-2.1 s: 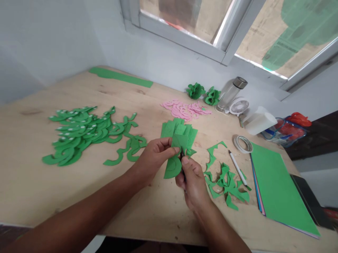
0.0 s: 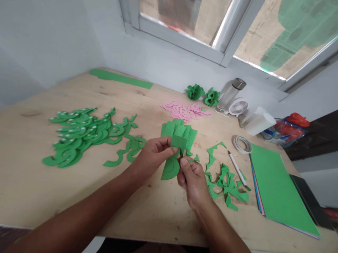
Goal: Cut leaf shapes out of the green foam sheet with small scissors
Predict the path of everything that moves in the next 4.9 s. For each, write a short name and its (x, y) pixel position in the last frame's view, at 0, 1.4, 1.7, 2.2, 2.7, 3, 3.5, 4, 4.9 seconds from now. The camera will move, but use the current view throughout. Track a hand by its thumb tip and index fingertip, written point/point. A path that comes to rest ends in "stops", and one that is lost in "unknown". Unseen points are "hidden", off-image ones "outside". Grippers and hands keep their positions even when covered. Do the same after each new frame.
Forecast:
left hand: (183, 150)/(176, 155) (182, 151)/(174, 155) (182, 152)/(173, 155) (179, 148)/(171, 149) (179, 148)/(172, 149) stops

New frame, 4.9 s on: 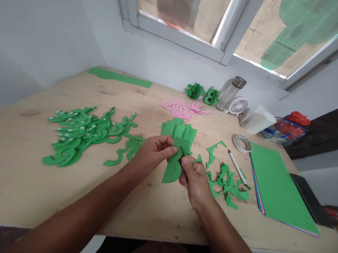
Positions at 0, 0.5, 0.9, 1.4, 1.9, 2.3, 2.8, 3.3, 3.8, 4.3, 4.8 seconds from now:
green foam piece with traced curves: (175, 159) (175, 159) (175, 159) (174, 159) (173, 159) (176, 159) (177, 160) (176, 161) (175, 164) stops

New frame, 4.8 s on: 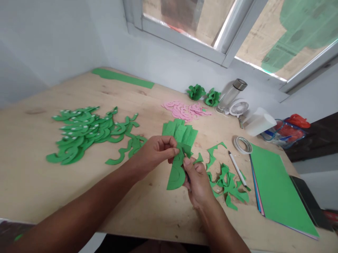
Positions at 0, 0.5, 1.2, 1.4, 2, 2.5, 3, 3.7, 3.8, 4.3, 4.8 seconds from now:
right hand: (185, 157)/(184, 173) (185, 157)/(188, 175) (185, 158)/(187, 175) (185, 158)/(191, 176) (185, 157)/(189, 176) (181, 156)/(188, 177) (182, 155)/(187, 176) (183, 154)/(186, 176) (183, 155)/(186, 177) (183, 155)/(186, 179) (184, 155)/(185, 181)

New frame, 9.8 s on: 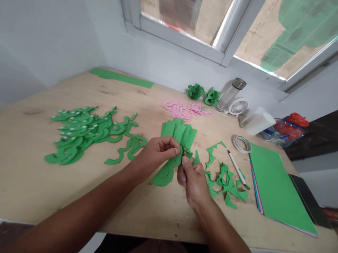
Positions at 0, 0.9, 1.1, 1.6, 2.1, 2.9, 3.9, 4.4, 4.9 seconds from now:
green foam piece with traced curves: (168, 167) (168, 165) (168, 165) (167, 166) (166, 167) (166, 167) (162, 166) (171, 156) (178, 153)
small dark scissors: (183, 155) (183, 156) (183, 156) (183, 156) (182, 156) (182, 156) (182, 156) (185, 159) (194, 157)
left hand: (183, 151)/(178, 154) (181, 148)/(176, 152) (182, 149)/(176, 153) (182, 150)/(176, 155) (182, 151)/(176, 155) (182, 151)/(175, 155) (180, 152)/(175, 157) (180, 142)/(176, 145) (181, 145)/(175, 146)
right hand: (184, 153)/(185, 181) (183, 154)/(184, 180) (183, 153)/(184, 181) (183, 154)/(184, 179) (182, 155)/(184, 176) (182, 154)/(184, 176) (182, 154)/(179, 172) (176, 159)/(177, 156) (181, 156)/(185, 162)

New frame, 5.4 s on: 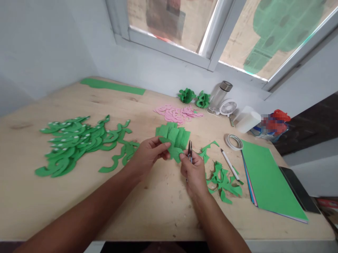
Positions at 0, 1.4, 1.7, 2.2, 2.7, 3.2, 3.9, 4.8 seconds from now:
green foam piece with traced curves: (172, 148) (165, 135) (166, 136) (165, 134) (165, 133) (166, 138) (168, 140) (169, 141)
small dark scissors: (190, 155) (195, 155) (193, 155) (188, 155) (183, 158) (181, 159) stops
left hand: (174, 145)/(170, 147) (166, 137)/(158, 139) (166, 139)/(161, 140) (164, 137)/(158, 138) (164, 136)/(157, 137) (168, 139)/(162, 140) (171, 142)/(163, 142) (173, 143)/(163, 142)
right hand: (179, 152)/(182, 157) (199, 145)/(189, 149) (195, 146)/(187, 150) (190, 146)/(182, 151) (184, 148)/(176, 155) (182, 149)/(174, 157) stops

